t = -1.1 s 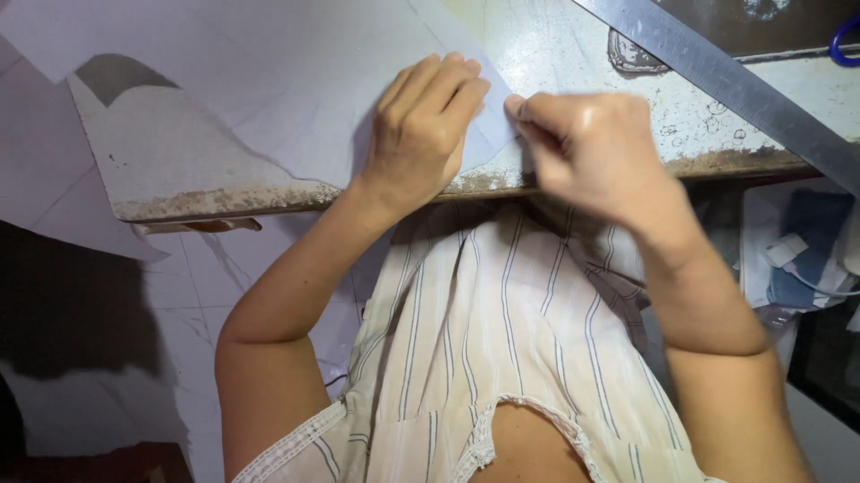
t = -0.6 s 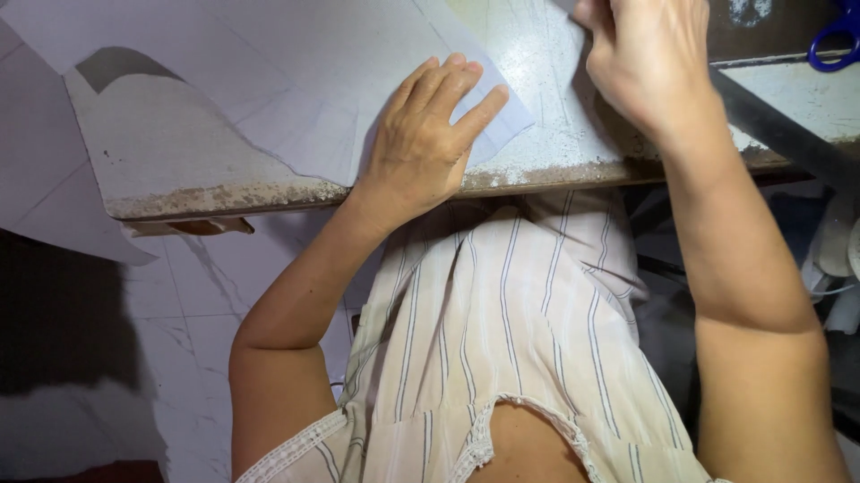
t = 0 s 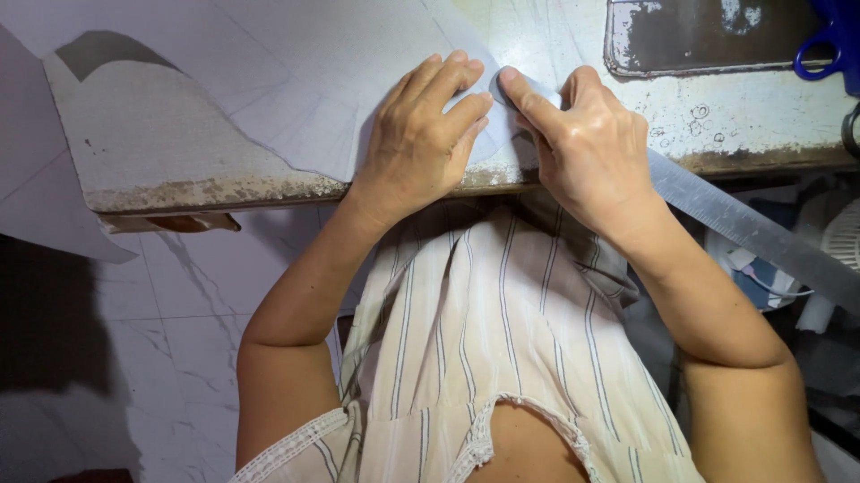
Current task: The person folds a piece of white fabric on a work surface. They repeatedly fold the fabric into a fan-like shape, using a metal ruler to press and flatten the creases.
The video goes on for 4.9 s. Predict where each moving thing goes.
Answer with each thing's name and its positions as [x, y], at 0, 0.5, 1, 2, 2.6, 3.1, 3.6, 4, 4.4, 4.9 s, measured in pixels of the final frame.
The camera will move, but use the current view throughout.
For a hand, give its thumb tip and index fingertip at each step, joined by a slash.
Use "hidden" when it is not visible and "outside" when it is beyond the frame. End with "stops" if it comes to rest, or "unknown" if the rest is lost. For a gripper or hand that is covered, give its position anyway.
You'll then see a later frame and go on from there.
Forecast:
white fabric piece: [296, 74] [305, 81] [303, 73] [269, 56] [261, 58] [332, 55] [364, 63] [348, 69] stops
metal ruler: [692, 196] [697, 195] [708, 184] [719, 120] [704, 112] stops
left hand: [479, 112]/[480, 106] [479, 109]/[485, 98] [485, 134]/[483, 104] [508, 53]/[497, 57] [444, 110]/[486, 120] [483, 127]/[515, 140] [568, 117]/[560, 57] [573, 107]/[557, 59] [560, 98]/[534, 78] [556, 87]/[533, 87]
right hand: [533, 110]/[507, 70] [546, 129]/[526, 86] [535, 102]/[526, 69] [611, 35]/[608, 7] [651, 139]/[547, 148] [620, 104]/[550, 114] [578, 132]/[567, 73] [577, 126]/[565, 73] [574, 124]/[569, 84] [574, 120]/[569, 88]

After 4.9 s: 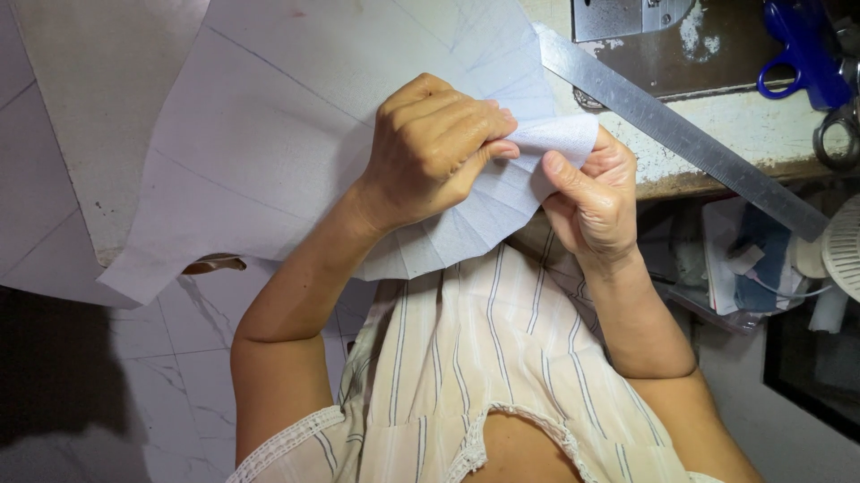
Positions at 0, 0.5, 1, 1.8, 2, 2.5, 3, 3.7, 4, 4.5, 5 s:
white fabric piece: [325, 127] [329, 120] [330, 114] [327, 119] [323, 122] [143, 105] [264, 109] [285, 109] [289, 112] [292, 117] [295, 128]
metal ruler: [675, 131] [675, 131] [675, 131] [675, 131] [675, 131] [675, 131] [675, 131] [690, 143] [701, 152] [653, 202] [685, 230]
left hand: [523, 133]/[503, 134] [519, 128]/[502, 137] [519, 128]/[501, 140] [515, 129]/[497, 141] [517, 127]/[493, 143] [381, 90]/[362, 103] [434, 108]/[438, 99] [420, 150]/[463, 130] [430, 148]/[469, 125] [441, 141]/[465, 130] [455, 142]/[464, 129]
right hand: [548, 157]/[541, 126] [568, 153]/[598, 112] [565, 146]/[571, 126] [558, 135]/[563, 138] [559, 134]/[561, 137] [446, 131]/[456, 131] [506, 178]/[482, 142] [561, 76]/[567, 46] [564, 68]/[586, 65] [494, 133]/[481, 95] [542, 178]/[523, 136]

